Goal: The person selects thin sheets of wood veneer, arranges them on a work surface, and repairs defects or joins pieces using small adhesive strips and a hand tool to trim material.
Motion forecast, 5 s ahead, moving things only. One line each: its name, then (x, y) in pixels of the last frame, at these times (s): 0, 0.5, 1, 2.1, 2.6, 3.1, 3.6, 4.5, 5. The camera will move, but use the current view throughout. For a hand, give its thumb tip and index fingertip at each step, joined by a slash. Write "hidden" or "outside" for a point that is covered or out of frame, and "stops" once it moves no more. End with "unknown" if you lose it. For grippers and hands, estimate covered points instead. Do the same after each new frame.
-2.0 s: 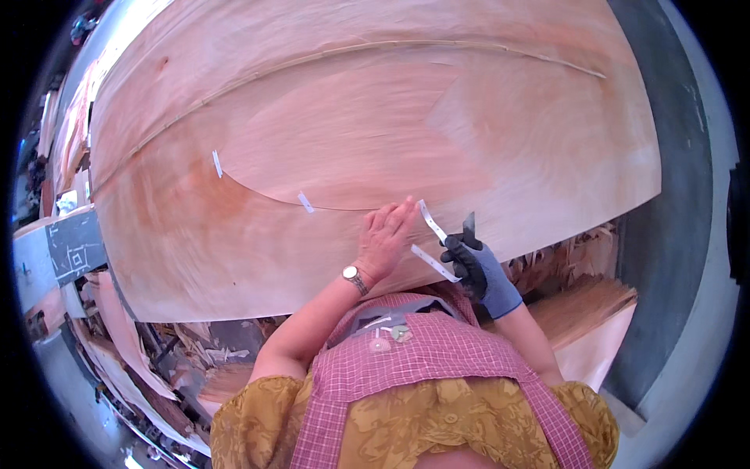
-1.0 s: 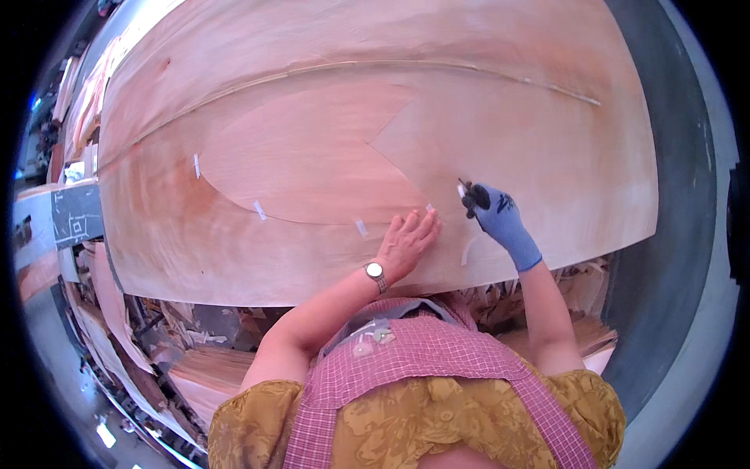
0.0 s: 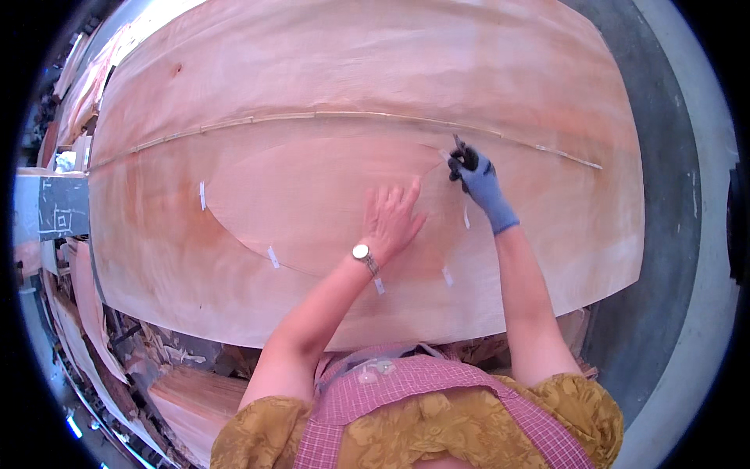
large wood veneer sheet: (340, 164) (340, 164) (340, 164) (340, 164) (303, 141) (304, 155) (328, 162) (349, 133) (298, 115)
small utility knife: (458, 147) (463, 157) (388, 128) (291, 239) (284, 248) (277, 256) (272, 263) (203, 270) (171, 281)
white adhesive tape strip: (466, 216) (465, 204) (372, 144) hidden (232, 325) (271, 389) (212, 330) (288, 426) (341, 399)
left hand: (418, 217)/(416, 182) (449, 193)/(456, 160) (346, 171)/(341, 145) (326, 165)/(322, 135) (212, 248)/(192, 234) (258, 308)/(231, 293) (185, 258)/(165, 249) (244, 357)/(234, 354) (305, 363)/(307, 362)
right hand: (448, 163)/(454, 164) (457, 171)/(466, 177) (376, 145)/(379, 143) (284, 249)/(298, 236) (507, 262)/(521, 248) (538, 285)/(548, 271) (281, 257)/(273, 235) (204, 265)/(191, 256) (167, 279)/(159, 277)

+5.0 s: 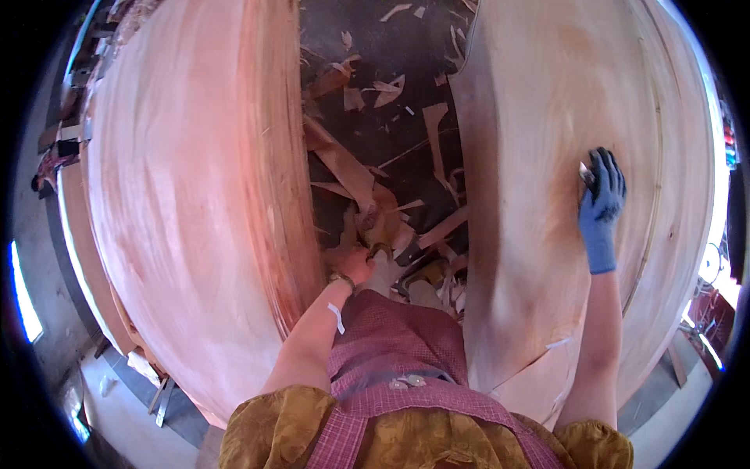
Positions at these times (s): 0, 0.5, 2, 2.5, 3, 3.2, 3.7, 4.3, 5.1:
large wood veneer sheet: (604, 252) (612, 277) stops
small utility knife: (586, 175) hidden (566, 165) (649, 285) (658, 278) (646, 275) (655, 260) (658, 221) (661, 234)
white adhesive tape strip: (336, 317) (345, 250) (334, 320) (455, 348) (618, 181) (585, 146) (618, 180) (629, 208) (631, 228)
long notched veneer scrap: (340, 162) (337, 155) (391, 227) (671, 152) (689, 235) (668, 219) (663, 217) (661, 200) (661, 200)
small angular veneer scrap: hidden hidden hidden outside (695, 120) (683, 113) (691, 127) stops
left hand: (372, 259)/(368, 254) (358, 198)/(352, 193) (395, 213)/(417, 208) (624, 252)/(624, 221) (678, 223)/(678, 197) (642, 188)/(648, 162) (650, 215)/(666, 199) (659, 210)/(669, 204) (659, 228)/(671, 205)
right hand: (592, 173)/(596, 153) (612, 193)/(616, 172) (579, 179)/(584, 154) (630, 315)/(651, 267) (653, 290)/(653, 285) (645, 287)/(644, 287) (651, 266)/(649, 269) (653, 232)/(652, 235) (660, 250)/(661, 244)

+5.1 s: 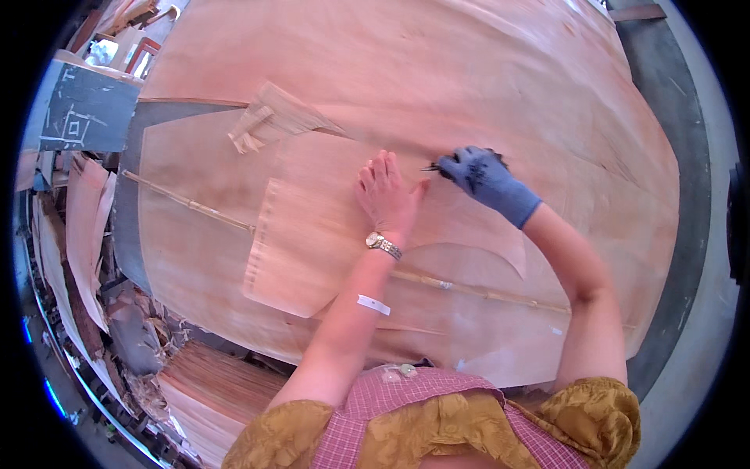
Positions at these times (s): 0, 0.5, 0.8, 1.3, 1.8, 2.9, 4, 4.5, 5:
small utility knife: (434, 168) (473, 191) (490, 187) (448, 274) (448, 289) (453, 171) (474, 316) (395, 357) (333, 381)
white adhesive tape strip: (374, 305) (373, 307) (366, 303) (323, 323) (288, 361) (424, 173) (456, 194) stops
long notched veneer scrap: (363, 223) (363, 223) (363, 223) (381, 236) (363, 311) (363, 311) (363, 311) (363, 311) (426, 420)
small angular veneer scrap: (272, 117) (272, 117) (272, 117) (272, 117) (272, 117) (272, 117) (272, 117) (272, 117) (244, 162)
small leaf-shaped veneer patch: hidden hidden (454, 189) (454, 189) (454, 189) (423, 176) (430, 186) stops
left hand: (421, 180)/(392, 153) (421, 183)/(392, 157) (422, 183)/(403, 150) (400, 201)/(404, 182) (409, 186)/(411, 179) (406, 179)/(411, 158) (381, 229)/(387, 181) (307, 316)/(302, 303) (276, 196)/(249, 144)
right hand: (454, 176)/(449, 168) (490, 204)/(488, 194) (499, 204)/(503, 197) (471, 284)/(470, 273) (436, 309)/(436, 301) (433, 185)/(429, 188) (462, 320)/(470, 314) (382, 368)/(388, 353) (376, 435)/(393, 437)

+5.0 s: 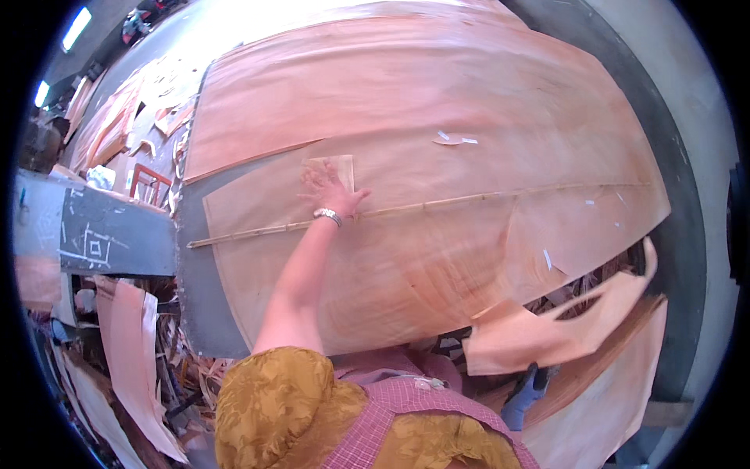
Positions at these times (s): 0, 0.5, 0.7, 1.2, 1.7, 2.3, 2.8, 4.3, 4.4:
large wood veneer sheet: (475, 199) (475, 199) (475, 199) (475, 199) (461, 215) (478, 214) (485, 288) outside outside
long thin bamboo stick: (457, 200) (457, 200) (457, 200) (457, 200) (450, 319) (427, 302) (296, 358) outside outside
small utility knife: (466, 340) (432, 393) (421, 408) (286, 361) hidden hidden hidden outside outside
long notched veneer scrap: (557, 328) (453, 403) (416, 380) (416, 380) (416, 380) (416, 380) hidden hidden hidden
small angular veneer scrap: (332, 174) (347, 220) (308, 361) hidden hidden hidden hidden hidden hidden
left hand: (363, 192)/(329, 163) (331, 225)/(334, 215) (275, 266)/(280, 258) (292, 311)/(295, 309) (251, 200)/(248, 169) (320, 309)/(348, 288) (370, 433)/(405, 425) (295, 409)/(301, 410) (298, 412)/(303, 411)
right hand: (529, 367)/(543, 362) (444, 420)/(451, 420) (412, 412)/(417, 411) (280, 361)/(277, 345) (274, 397)/(269, 386) (252, 377)/(261, 375) (251, 384)/(272, 395) outside outside

